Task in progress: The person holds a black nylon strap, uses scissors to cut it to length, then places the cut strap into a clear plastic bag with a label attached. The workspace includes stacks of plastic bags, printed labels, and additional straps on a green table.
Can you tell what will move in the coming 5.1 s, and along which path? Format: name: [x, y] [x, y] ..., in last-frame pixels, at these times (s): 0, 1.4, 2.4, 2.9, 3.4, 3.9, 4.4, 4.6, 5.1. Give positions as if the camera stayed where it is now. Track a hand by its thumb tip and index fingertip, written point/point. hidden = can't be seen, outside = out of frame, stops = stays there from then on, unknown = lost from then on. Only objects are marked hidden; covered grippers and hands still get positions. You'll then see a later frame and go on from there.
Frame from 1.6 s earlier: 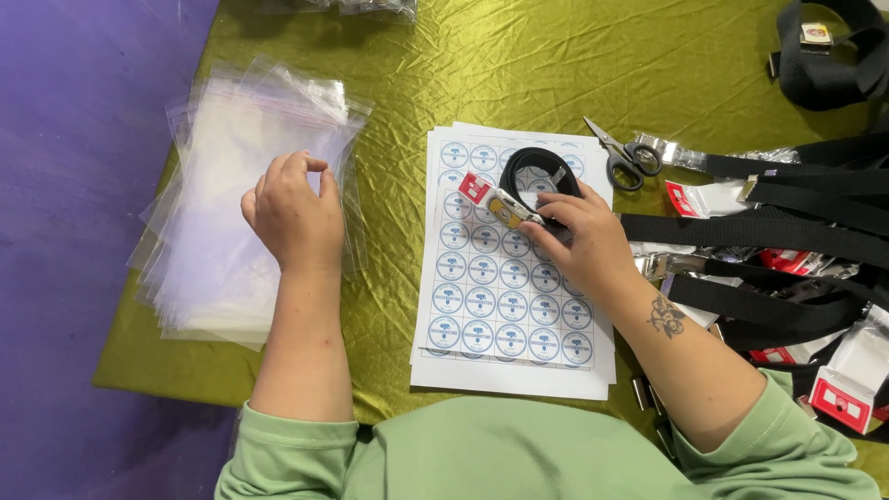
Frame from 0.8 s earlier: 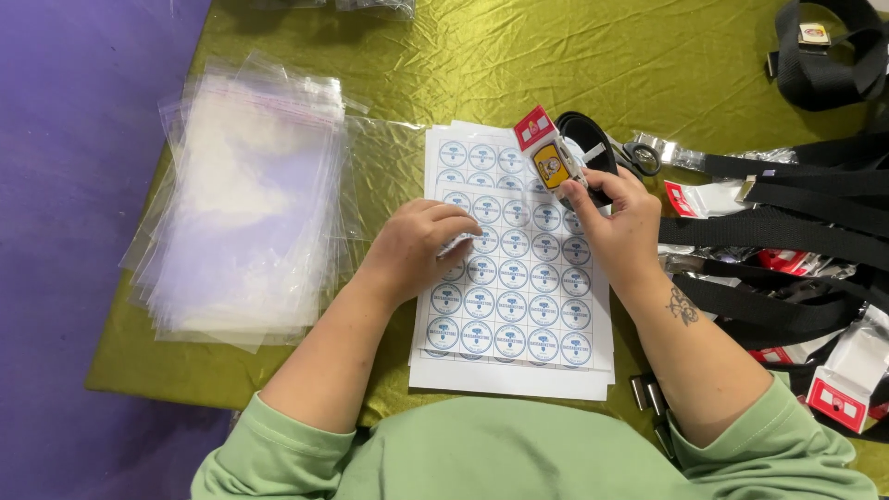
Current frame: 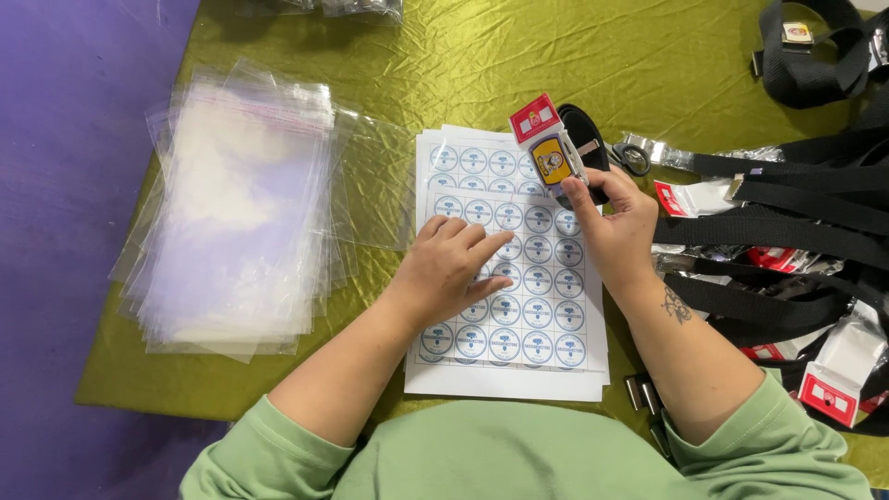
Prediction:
rolled black belt with yellow buckle and red tag: [567, 147] [544, 166] [556, 159] [557, 156] [560, 155] [563, 149] [546, 164] [538, 169] [544, 172]
clear plastic bag: [410, 185] [423, 192] [429, 210] [419, 217] [427, 183] [433, 137] [431, 142] [422, 138] [430, 125]
left hand: [506, 277]/[506, 236] [486, 243]/[492, 236] [464, 220]/[461, 213] [472, 281]/[487, 277] [434, 222]/[442, 205] [454, 240]/[477, 224] [441, 220]/[453, 198] [427, 212]/[450, 199] [441, 200]/[433, 174]
right hand: [564, 179]/[566, 185] [543, 203]/[560, 203] [549, 195]/[563, 196] [550, 193]/[566, 196] [552, 191]/[565, 193] [558, 185]/[570, 190] [551, 207]/[564, 204] [544, 222]/[561, 214] [555, 232]/[571, 221]

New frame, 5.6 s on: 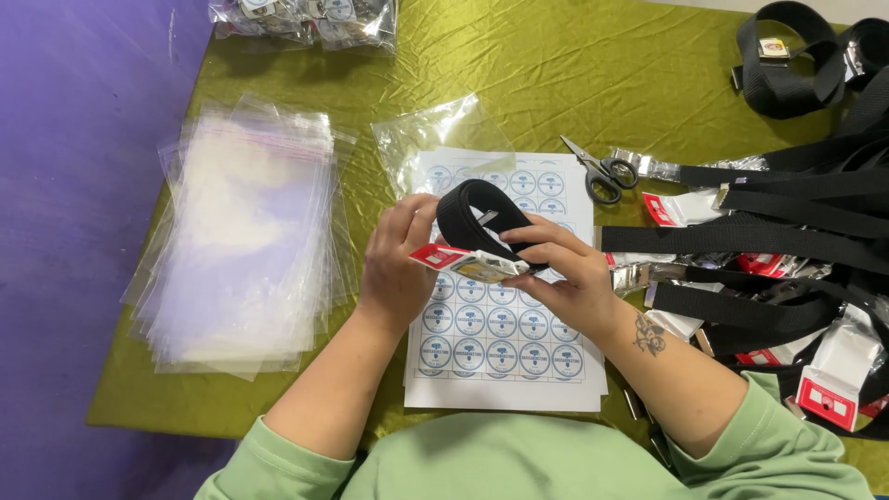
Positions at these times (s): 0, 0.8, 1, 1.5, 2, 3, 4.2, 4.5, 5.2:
rolled black belt with yellow buckle and red tag: [479, 233] [499, 225] [501, 226] [495, 216] [487, 211] [483, 221] [469, 231] [454, 223] [470, 228]
clear plastic bag: [442, 169] [423, 163] [427, 165] [432, 163] [438, 167] [482, 225] [491, 230] [481, 227] [495, 242]
left hand: [442, 234]/[439, 208] [441, 230]/[463, 197] [457, 236]/[478, 204] [473, 251]/[505, 222] [491, 263]/[521, 238] [537, 303]/[536, 274] [439, 228]/[456, 196] [434, 227]/[449, 194] [439, 227]/[463, 201]
right hand: [502, 277]/[515, 263] [504, 254]/[527, 256] [501, 259]/[524, 262] [496, 257]/[517, 260] [494, 254]/[510, 249] [490, 268]/[512, 264] [489, 276]/[508, 254] [483, 282]/[475, 252] [497, 263]/[485, 254]

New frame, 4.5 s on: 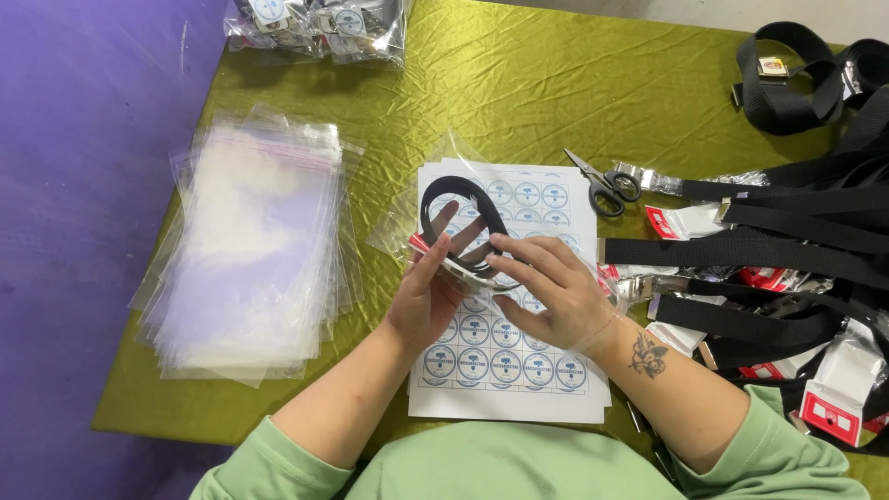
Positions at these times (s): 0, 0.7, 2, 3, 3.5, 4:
rolled black belt with yellow buckle and red tag: [463, 232] [478, 237] [483, 224] [487, 213] [565, 129] [566, 105]
clear plastic bag: [489, 236] [502, 251] [503, 252] [520, 246] [598, 155] [597, 125]
left hand: [443, 236]/[457, 203] [448, 235]/[471, 210] [454, 238]/[470, 224] [478, 249]/[483, 235] [480, 250]/[488, 225] [475, 250]/[476, 222]
right hand: [491, 290]/[484, 261] [505, 272]/[493, 263] [487, 285]/[486, 260] [494, 265]/[494, 246] [571, 178]/[575, 163] [605, 151]/[601, 109]

